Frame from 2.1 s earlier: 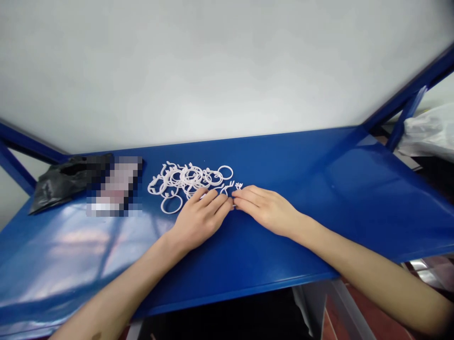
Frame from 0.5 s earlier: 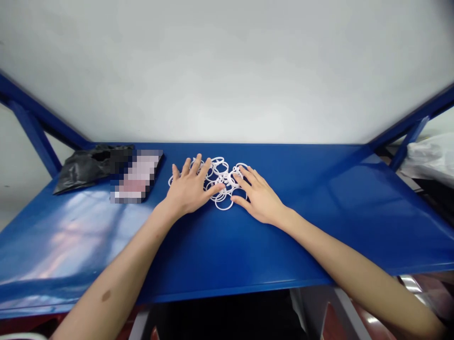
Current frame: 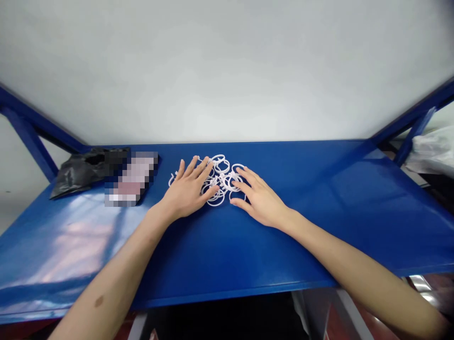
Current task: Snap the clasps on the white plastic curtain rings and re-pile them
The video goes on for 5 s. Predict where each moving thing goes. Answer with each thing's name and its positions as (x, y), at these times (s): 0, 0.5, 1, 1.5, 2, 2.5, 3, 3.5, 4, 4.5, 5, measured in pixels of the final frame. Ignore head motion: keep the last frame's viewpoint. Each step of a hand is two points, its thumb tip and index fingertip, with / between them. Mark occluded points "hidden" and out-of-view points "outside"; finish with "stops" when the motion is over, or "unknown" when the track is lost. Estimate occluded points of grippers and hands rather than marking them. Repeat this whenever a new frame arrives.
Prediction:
white plastic curtain ring: hidden hidden hidden hidden hidden (234, 185) (233, 186) (242, 178) (234, 189) (234, 195) (240, 195)
left hand: (218, 187)/(215, 162) (212, 179)/(215, 161) (204, 182)/(217, 184) (218, 208)/(213, 210) (221, 190)/(226, 191) (228, 196)/(233, 194) (223, 198)/(233, 197) (218, 187)/(229, 185) (227, 185)/(229, 181) (230, 194)/(238, 189) (229, 197)/(242, 190)
right hand: (231, 201)/(230, 183) (237, 194)/(235, 182) (235, 196)/(236, 188) (232, 198)/(233, 184) (240, 192)/(236, 192) (238, 195)/(233, 191) (240, 188)/(239, 186) (248, 175)/(250, 169) (243, 189)/(239, 181) (242, 201)/(236, 201) (243, 206)/(233, 205)

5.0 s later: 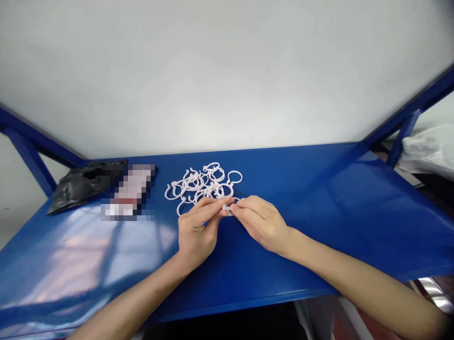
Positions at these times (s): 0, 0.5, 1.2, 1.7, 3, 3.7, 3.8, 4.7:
white plastic curtain ring: (230, 206) (270, 174) (274, 173) stops
white plastic curtain ring: (235, 177) (235, 177) (244, 179) (229, 202) (272, 175) stops
white plastic curtain ring: (233, 207) (233, 207) (233, 207) (233, 207) (233, 196) (233, 189) (232, 194) (229, 205)
left hand: (223, 206)/(235, 199) (222, 198)/(230, 188) (229, 208)/(229, 191) (225, 199)/(229, 195) (232, 206)/(234, 208) (224, 203)/(226, 192) (222, 198)/(222, 185) (225, 202)/(227, 202)
right hand: (238, 215)/(228, 215) (271, 167)/(269, 169) (247, 182)/(247, 182) (235, 204)/(229, 201) (249, 181)/(244, 180) (241, 193)/(242, 194) (238, 198)/(238, 199) (235, 205)/(226, 204)

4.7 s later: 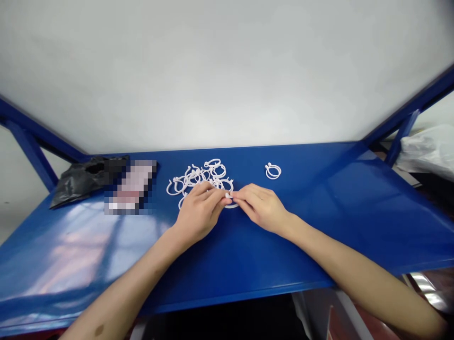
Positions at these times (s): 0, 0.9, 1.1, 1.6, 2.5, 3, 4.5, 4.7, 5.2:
white plastic curtain ring: (231, 200) (266, 177) stops
white plastic curtain ring: hidden hidden hidden hidden (229, 197) (230, 197) (271, 173) stops
left hand: (227, 198)/(229, 198) (224, 194)/(225, 194) (223, 195)/(226, 195) (216, 189)/(215, 190) (221, 191)/(224, 188) (223, 192)/(226, 193) (223, 195)/(227, 192) (232, 204)/(237, 202) (226, 193)/(226, 197)
right hand: (237, 201)/(228, 200) (230, 201)/(229, 194) (233, 196)/(231, 197) (231, 199)/(232, 200) (232, 201)/(230, 192) (236, 198)/(235, 195) (245, 183)/(240, 177) (237, 193)/(234, 185) (237, 202)/(230, 197)

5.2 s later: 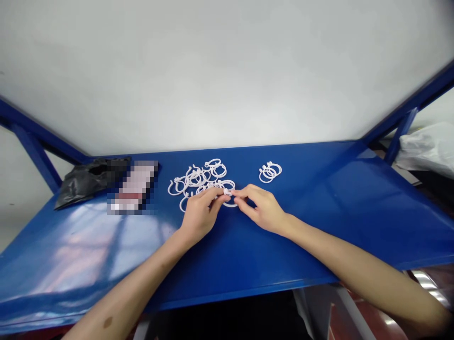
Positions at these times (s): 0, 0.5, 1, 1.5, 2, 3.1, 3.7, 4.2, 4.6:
white plastic curtain ring: (230, 198) (230, 198) (263, 165) (263, 165) (260, 169) stops
white plastic curtain ring: hidden hidden hidden hidden (226, 193) (229, 200) (229, 200) (274, 158) (273, 165)
left hand: (226, 193)/(226, 197) (228, 196)/(228, 196) (224, 198)/(229, 188) (224, 194)/(227, 195) (224, 194)/(229, 195) (223, 195)/(226, 199) (226, 197)/(227, 195) (221, 184)/(221, 175) (219, 175)/(219, 178)
right hand: (237, 201)/(230, 197) (237, 199)/(230, 197) (268, 161)/(266, 162) (268, 165)/(265, 162) (259, 166)/(255, 164) (237, 204)/(230, 203) (235, 206)/(228, 206) (278, 154)/(275, 155) (277, 156)/(274, 159)

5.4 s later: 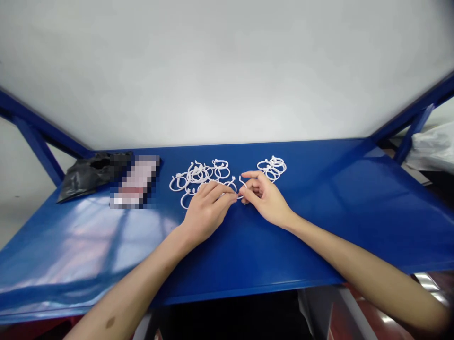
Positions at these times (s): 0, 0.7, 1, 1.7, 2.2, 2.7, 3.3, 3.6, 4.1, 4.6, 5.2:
white plastic curtain ring: (239, 188) (233, 199) (237, 194) (270, 166) hidden hidden hidden hidden hidden hidden hidden
white plastic curtain ring: hidden hidden hidden (232, 161) (242, 182) (235, 197) (278, 162) (277, 162) hidden hidden hidden
white plastic curtain ring: hidden hidden hidden hidden hidden hidden hidden hidden (238, 184) (235, 194) (237, 190)
left hand: (234, 198)/(239, 200) (230, 194)/(235, 196) (232, 192)/(237, 191) (229, 172)/(231, 171) (235, 189)/(232, 183) (232, 192)/(235, 195) (229, 193)/(229, 180) (228, 188)/(230, 182) (236, 198)/(244, 200) (230, 187)/(233, 190) (230, 190)/(236, 187)
right hand: (241, 188)/(242, 177) (241, 201)/(235, 201) (241, 196)/(235, 196) (267, 162)/(263, 158) (250, 183)/(247, 173) (243, 201)/(236, 198) (278, 160)/(277, 158) (277, 159)/(275, 157) (242, 188)/(239, 182) (241, 195)/(237, 194) (243, 192)/(236, 192)

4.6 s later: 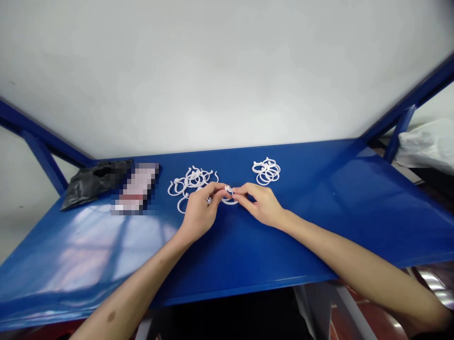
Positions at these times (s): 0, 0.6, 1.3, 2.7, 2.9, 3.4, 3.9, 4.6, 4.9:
white plastic curtain ring: (230, 195) (232, 192) (268, 164) hidden hidden hidden hidden hidden hidden
white plastic curtain ring: hidden hidden hidden (232, 189) (231, 189) (229, 201) (264, 168) hidden hidden
white plastic curtain ring: hidden hidden (229, 191) (229, 191) (229, 191) (229, 191) (229, 191) (236, 188) (238, 188)
left hand: (225, 189)/(228, 192) (225, 192)/(231, 189) (207, 186)/(209, 185) (229, 199)/(234, 202) (226, 193)/(226, 184) (222, 195)/(231, 201) (227, 198)/(230, 196) (227, 194)/(234, 196) (228, 194)/(230, 188)
right hand: (235, 196)/(232, 196) (237, 194)/(231, 194) (271, 160)/(268, 159) (235, 189)/(238, 186) (237, 189)/(238, 185) (239, 204)/(232, 209) (268, 163)/(264, 163) (245, 182)/(243, 175) (241, 185)/(241, 182)

